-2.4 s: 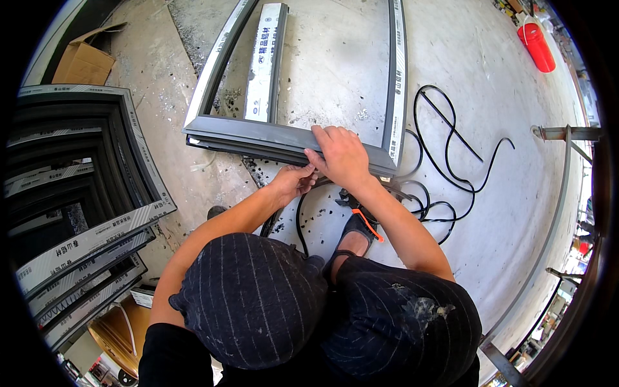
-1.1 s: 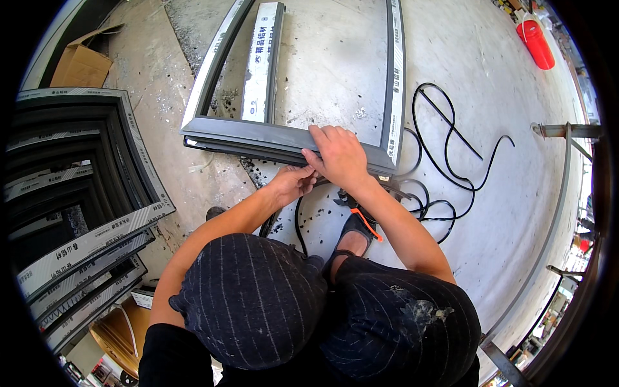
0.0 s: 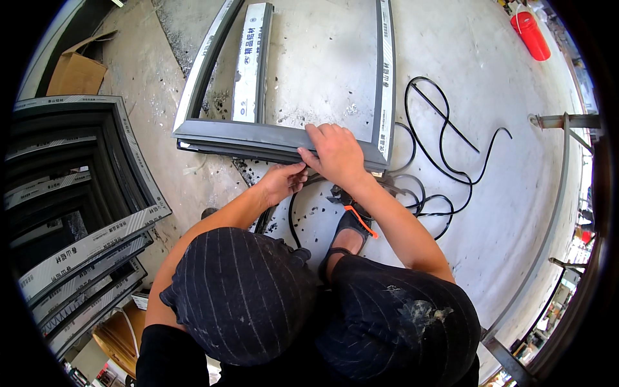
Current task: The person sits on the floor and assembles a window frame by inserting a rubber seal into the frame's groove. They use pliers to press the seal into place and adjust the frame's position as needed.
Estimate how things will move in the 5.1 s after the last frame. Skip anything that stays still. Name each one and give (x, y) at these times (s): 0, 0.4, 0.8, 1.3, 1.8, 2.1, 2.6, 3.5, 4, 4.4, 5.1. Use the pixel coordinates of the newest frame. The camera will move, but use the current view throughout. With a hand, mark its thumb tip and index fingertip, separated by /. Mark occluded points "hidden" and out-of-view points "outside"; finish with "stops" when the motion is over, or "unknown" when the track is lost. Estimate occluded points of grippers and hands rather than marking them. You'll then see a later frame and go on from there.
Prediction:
orange-handled pliers: (351, 209) (351, 209) (351, 209) (351, 209) (351, 209) (351, 209) (351, 209) (346, 196) (325, 190) stops
right hand: (305, 151)/(311, 130) (306, 152)/(312, 130) (304, 152)/(312, 131) (315, 152)/(332, 139) (314, 154)/(329, 137) (329, 153)/(336, 140) (318, 170)/(313, 177) (343, 208)/(345, 195) (321, 200)/(323, 194) (324, 200)/(327, 183) (323, 201)/(324, 184)

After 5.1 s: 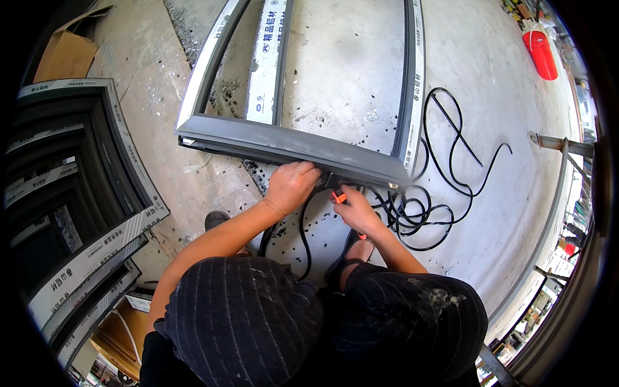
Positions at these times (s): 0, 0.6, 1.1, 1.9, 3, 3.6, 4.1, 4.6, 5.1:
orange-handled pliers: (339, 196) (339, 195) (337, 196) (335, 200) (337, 201) (334, 202) (334, 200) (366, 205) (380, 210)
left hand: (315, 179)/(317, 174) (313, 180)/(316, 173) (313, 181)/(314, 177) (310, 184)/(316, 177) (312, 182)/(318, 174) (313, 184)/(317, 177) (313, 181)/(316, 174) (313, 180)/(308, 179) (312, 167)/(312, 176)
right hand: (336, 207)/(335, 189) (339, 203)/(340, 186) (338, 203)/(340, 190) (332, 207)/(335, 200) (332, 211)/(335, 204) (328, 211)/(331, 208) (327, 206)/(331, 205) (362, 209)/(372, 200) (334, 189)/(331, 181)

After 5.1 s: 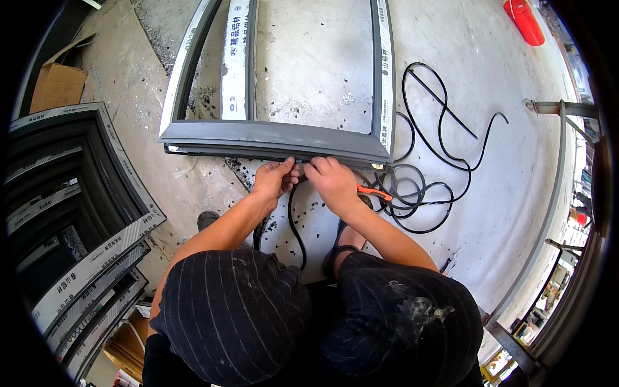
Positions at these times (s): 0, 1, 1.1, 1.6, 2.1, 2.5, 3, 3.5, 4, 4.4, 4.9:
orange-handled pliers: (369, 191) (369, 191) (369, 191) (369, 191) (369, 191) (369, 191) (369, 191) (350, 190) (445, 188) hidden hidden
left hand: (293, 158)/(295, 167) (296, 158)/(298, 169) (297, 157)/(299, 169) (299, 156)/(300, 164) (267, 151)/(267, 156) (258, 145)/(260, 152) (251, 168)/(256, 173) (222, 154)/(222, 143) (248, 246)/(252, 224) (255, 273)/(260, 252) (220, 276)/(224, 243)
right hand: (316, 176)/(312, 169) (314, 173)/(311, 167) (313, 173)/(311, 167) (314, 174)/(311, 167) (305, 175)/(301, 162) (304, 183)/(303, 176) (319, 207)/(316, 196) (356, 209)/(363, 194) (453, 195)/(452, 190) unknown

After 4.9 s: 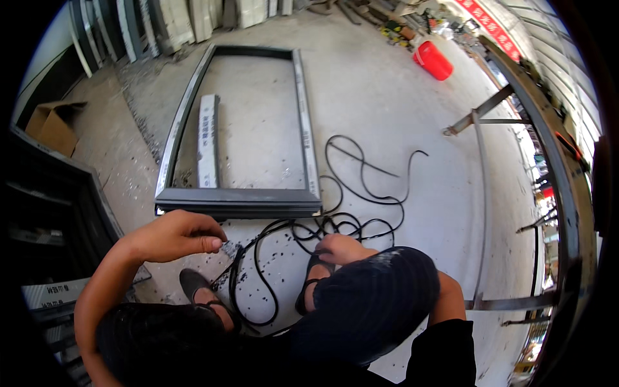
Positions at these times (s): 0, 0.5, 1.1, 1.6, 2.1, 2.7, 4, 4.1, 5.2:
long coiled black rubber seal: (340, 224) (345, 237) (363, 231) (356, 240) (438, 171) (363, 212) (327, 215) (325, 215) (297, 245)
left hand: (222, 247)/(221, 241) (239, 239)/(237, 236) (242, 240)/(238, 238) (238, 239)/(237, 234) (239, 245)/(237, 241) (246, 231)/(243, 231) (231, 241)/(233, 239) (232, 241)/(234, 239) (255, 301)/(258, 286)
right hand: (323, 258)/(318, 247) (294, 247)/(294, 226) (371, 212)/(379, 205) (333, 244)/(337, 232) (449, 164)/(453, 166) (371, 206)/(375, 201) (339, 212)/(341, 198) (337, 213)/(339, 199) (307, 259)/(311, 253)

